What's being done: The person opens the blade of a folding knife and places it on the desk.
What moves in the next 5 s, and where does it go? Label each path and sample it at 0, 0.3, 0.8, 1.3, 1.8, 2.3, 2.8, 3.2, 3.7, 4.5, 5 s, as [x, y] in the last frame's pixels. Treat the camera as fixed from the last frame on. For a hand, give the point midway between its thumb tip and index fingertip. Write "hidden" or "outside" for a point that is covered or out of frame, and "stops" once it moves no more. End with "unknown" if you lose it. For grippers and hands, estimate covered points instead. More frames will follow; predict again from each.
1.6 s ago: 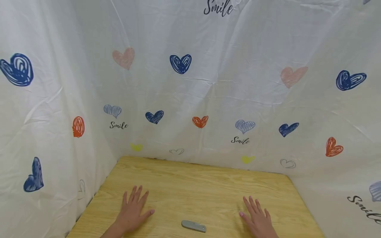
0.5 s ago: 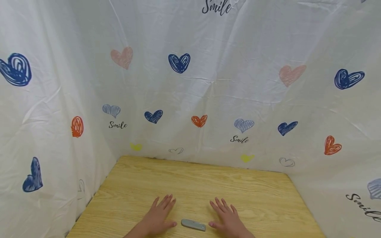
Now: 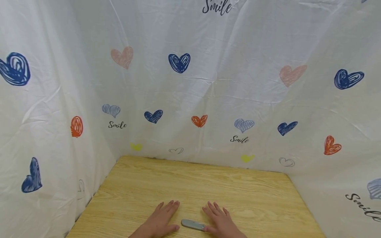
gray-green folding knife: [193, 225] [193, 225] [193, 225] [193, 226] [192, 228] [192, 229] [192, 224] [191, 217] stops
left hand: [177, 217] [179, 223] [183, 226] [184, 228] [183, 231] [182, 231] [181, 225] [182, 219] [181, 215] [182, 211] [182, 207]
right hand: [201, 221] [199, 225] [197, 230] [197, 230] [197, 232] [196, 229] [197, 223] [198, 216] [199, 210] [197, 215] [190, 213]

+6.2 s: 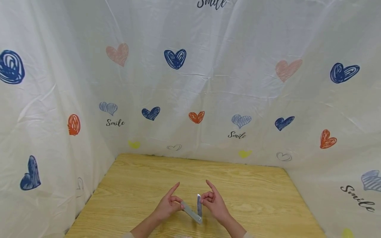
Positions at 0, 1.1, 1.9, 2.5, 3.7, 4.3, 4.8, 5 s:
gray-green folding knife: [194, 215] [192, 191] stops
left hand: [179, 197] [167, 183] [167, 188] [169, 187] [165, 188] [154, 188] [154, 193] [158, 200]
right hand: [202, 192] [217, 187] [216, 192] [214, 194] [213, 193] [221, 195] [220, 197] [212, 201]

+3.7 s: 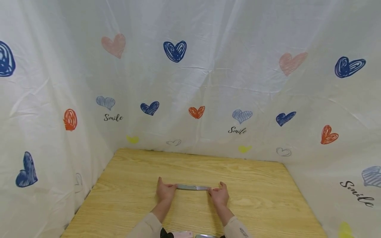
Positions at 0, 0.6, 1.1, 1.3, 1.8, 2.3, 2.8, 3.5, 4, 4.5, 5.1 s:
left hand: [165, 183] [154, 183] [153, 188] [158, 195] [166, 216] [171, 222] [171, 219] [173, 224] [173, 226] [173, 223] [174, 214]
right hand: [213, 188] [220, 190] [220, 192] [212, 196] [196, 212] [186, 225] [188, 221] [186, 227] [187, 225] [187, 223] [189, 220]

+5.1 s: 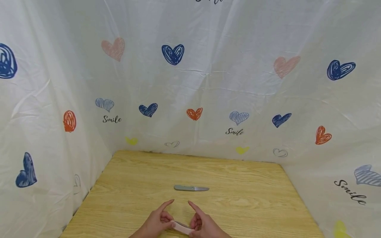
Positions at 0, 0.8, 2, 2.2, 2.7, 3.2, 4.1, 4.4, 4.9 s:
pink folding knife: [183, 229] [187, 233] [187, 222] [187, 218] [188, 210] [190, 199] [191, 195] stops
left hand: [172, 215] [179, 215] [169, 203] [167, 199] [166, 195] [164, 189] [160, 186] [161, 186] [164, 189]
right hand: [187, 220] [184, 217] [201, 198] [204, 196] [207, 195] [211, 193] [212, 193] [214, 192] [214, 195]

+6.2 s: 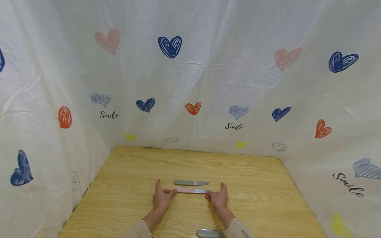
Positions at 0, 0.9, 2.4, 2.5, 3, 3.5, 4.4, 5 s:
gray-green folding knife: [210, 234] [210, 234] [210, 234] [210, 234] [210, 234] [210, 234] [203, 226] [202, 216]
left hand: [165, 187] [158, 188] [181, 205] [182, 206] [188, 218] [194, 221] [193, 218] [189, 205]
right hand: [213, 190] [218, 188] [225, 208] [223, 210] [216, 221] [213, 223] [206, 215] [205, 208]

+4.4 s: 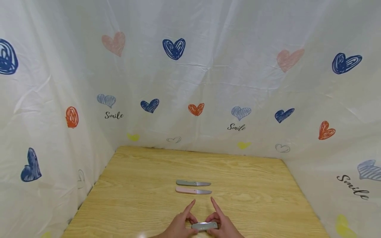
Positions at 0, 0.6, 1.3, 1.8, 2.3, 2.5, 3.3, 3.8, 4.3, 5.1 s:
gray-green folding knife: [205, 226] [204, 216] [201, 204] [200, 200] [200, 208] [201, 207] [201, 213] [200, 214] [196, 205] [195, 194]
left hand: [195, 218] [191, 205] [187, 195] [184, 190] [192, 194] [192, 194] [187, 195] [187, 196] [175, 189] [168, 186]
right hand: [208, 216] [207, 208] [207, 198] [203, 196] [197, 197] [196, 196] [198, 194] [196, 193] [214, 186] [218, 190]

